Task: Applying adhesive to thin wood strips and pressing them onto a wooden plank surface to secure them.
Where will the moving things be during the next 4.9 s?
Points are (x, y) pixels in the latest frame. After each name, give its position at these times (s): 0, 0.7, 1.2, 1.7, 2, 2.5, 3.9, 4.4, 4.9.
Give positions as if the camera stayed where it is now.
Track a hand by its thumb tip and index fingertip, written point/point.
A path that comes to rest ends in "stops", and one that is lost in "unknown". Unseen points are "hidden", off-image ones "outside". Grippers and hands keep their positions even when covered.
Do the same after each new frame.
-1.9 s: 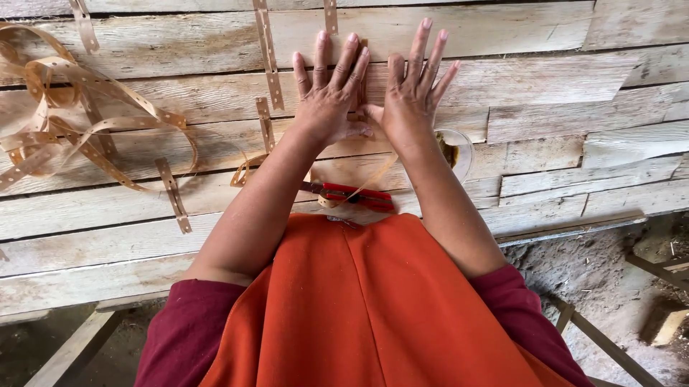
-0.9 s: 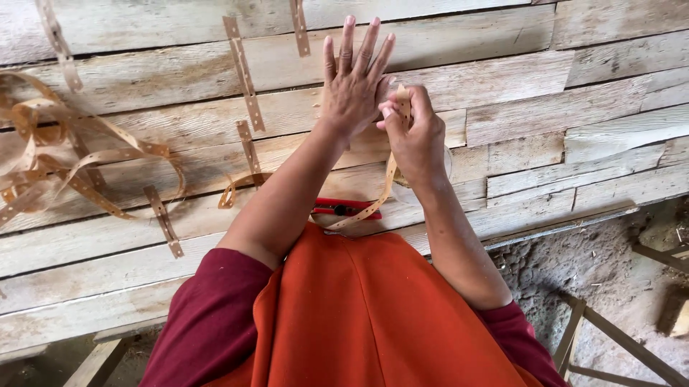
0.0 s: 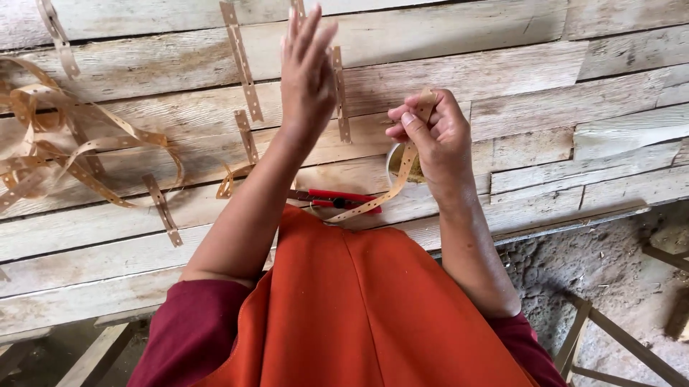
perforated brown tape strip: (401, 181) (387, 208) (427, 169) (443, 156) (418, 168) (413, 201) (446, 225) (437, 226) (443, 240)
left hand: (323, 54)/(337, 27) (400, 189)/(417, 176) (392, 199)/(389, 208) (409, 182)/(409, 205) (402, 180)/(404, 195) (427, 245)/(429, 258) (433, 250)/(427, 234) (431, 245)/(420, 235) (431, 245)/(427, 247)
right hand: (405, 115)/(409, 108) (435, 170)/(434, 148) (481, 130)/(480, 122) (518, 149)/(532, 138) (403, 207)/(410, 171) (402, 197)/(404, 158) (462, 238)/(461, 229) (452, 229)/(457, 224) (457, 236)/(459, 230)

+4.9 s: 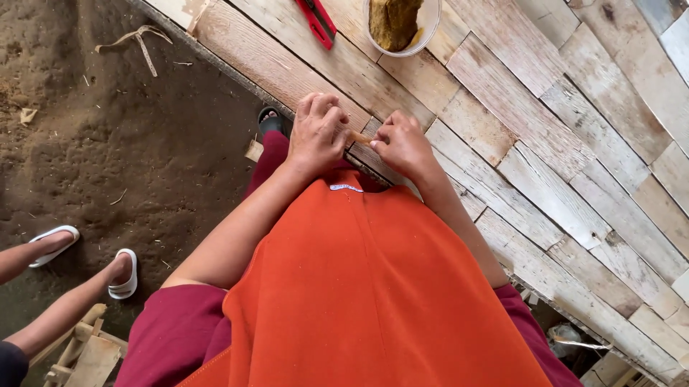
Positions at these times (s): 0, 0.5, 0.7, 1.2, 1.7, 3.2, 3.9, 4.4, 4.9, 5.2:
perforated brown tape strip: (361, 138) (359, 136) (360, 136) (368, 136) hidden (356, 139) (384, 135) (373, 132) (365, 140) (363, 148)
left hand: (347, 133)/(344, 123) (352, 130)/(346, 124) (353, 133)/(348, 127) (363, 145)/(363, 143) (359, 157)/(368, 138) (350, 138)/(342, 114) (391, 144)/(380, 95) (381, 130)/(369, 80) (350, 151)/(367, 124) (350, 154)/(368, 131)
right hand: (374, 146)/(379, 146) (371, 140)/(384, 143) (371, 138)/(384, 142) (375, 140)/(386, 142) (375, 139)/(380, 142) (366, 137)/(388, 132) (388, 117)/(385, 100) (371, 143)/(369, 146) (364, 146)/(365, 155) (360, 148)/(360, 155)

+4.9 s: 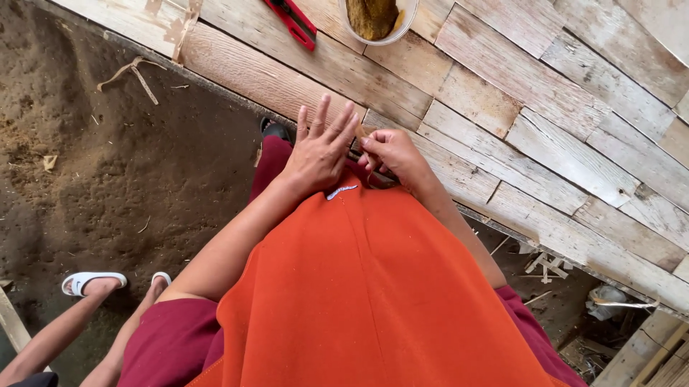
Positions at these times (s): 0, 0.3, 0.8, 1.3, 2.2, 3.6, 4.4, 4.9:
perforated brown tape strip: (362, 134) (361, 142) (362, 144) (362, 153) hidden (388, 118) outside outside
left hand: (348, 148)/(360, 118) (349, 151)/(363, 124) (351, 151)/(363, 125) (355, 153)/(365, 133) (344, 148)/(354, 121) (388, 105)/(376, 45) (374, 27)/(377, 46) (349, 7)/(347, 27)
right hand: (361, 140)/(364, 149) (359, 143)/(359, 150) (364, 152)/(362, 155) (363, 154)/(365, 154) (356, 133)/(383, 119) (404, 70)/(403, 58) outside outside

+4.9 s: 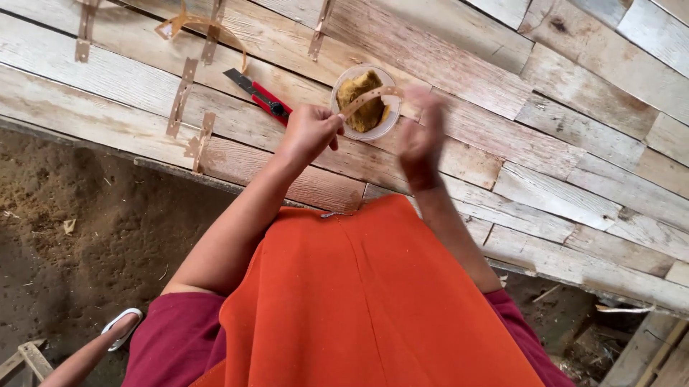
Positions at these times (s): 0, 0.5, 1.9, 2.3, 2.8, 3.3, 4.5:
perforated brown tape strip: (369, 97) (352, 111) (378, 113) (376, 122) (412, 123) (389, 195) (359, 218)
left hand: (344, 120)/(343, 135) (339, 121)/(337, 135) (354, 144)/(374, 93) (343, 136)/(368, 95) (393, 135)/(394, 125) (385, 178)/(388, 175) (369, 171)/(367, 168)
right hand: (411, 117)/(408, 93) (351, 142)/(346, 98) (382, 107)/(385, 122) (386, 122)/(387, 137) (430, 148)/(419, 159) (401, 196)/(391, 192) (359, 214)/(353, 222)

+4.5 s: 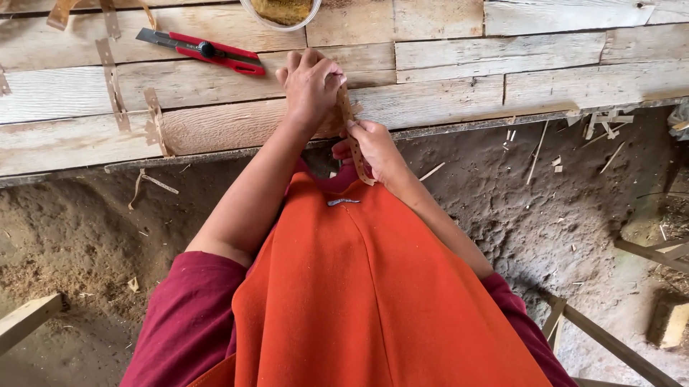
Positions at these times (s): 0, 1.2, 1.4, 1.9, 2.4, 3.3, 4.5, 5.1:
perforated brown tape strip: (351, 129) (347, 146) (350, 144) (351, 143) (352, 143) hidden (375, 52) (344, 59)
clear plastic tub with yellow sponge: (280, 5) (280, 5) (280, 5) (280, 5) (280, 5) (280, 5) (280, 5) outside
left hand: (339, 75)/(336, 74) (343, 104)/(347, 81) (346, 105)/(348, 83) (350, 117)/(347, 83) (355, 135)/(347, 82) (353, 135)/(337, 73) (322, 58)/(321, 56) (232, 4)/(252, 12)
right hand: (346, 120)/(345, 133) (344, 130)/(337, 141) (346, 134)/(345, 153) (348, 147)/(345, 159) (347, 148)/(347, 158) (344, 101)/(364, 69) (378, 53)/(368, 53) (351, 78)/(346, 21)

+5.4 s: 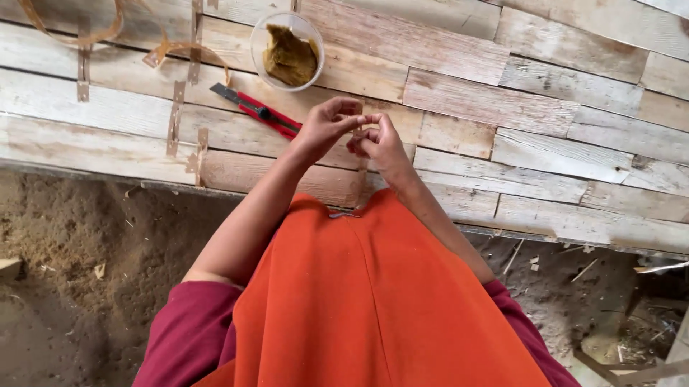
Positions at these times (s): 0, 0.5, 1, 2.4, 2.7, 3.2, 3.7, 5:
perforated brown tape strip: (361, 127) (356, 106) (353, 111) (348, 110) (349, 118) (349, 113) (353, 94) (352, 108)
left hand: (368, 120)/(363, 105) (363, 79)/(366, 82) (357, 84)/(354, 84) (356, 85)/(358, 84) (354, 115)/(362, 88) (351, 121)/(362, 81) (351, 118)/(349, 66) (351, 110)/(356, 71)
right hand: (353, 139)/(361, 120) (350, 122)/(355, 120) (350, 130)/(369, 128) (345, 125)/(360, 127) (346, 124)/(359, 125) (358, 113)/(376, 109) (349, 77)/(375, 84) (348, 109)/(380, 90)

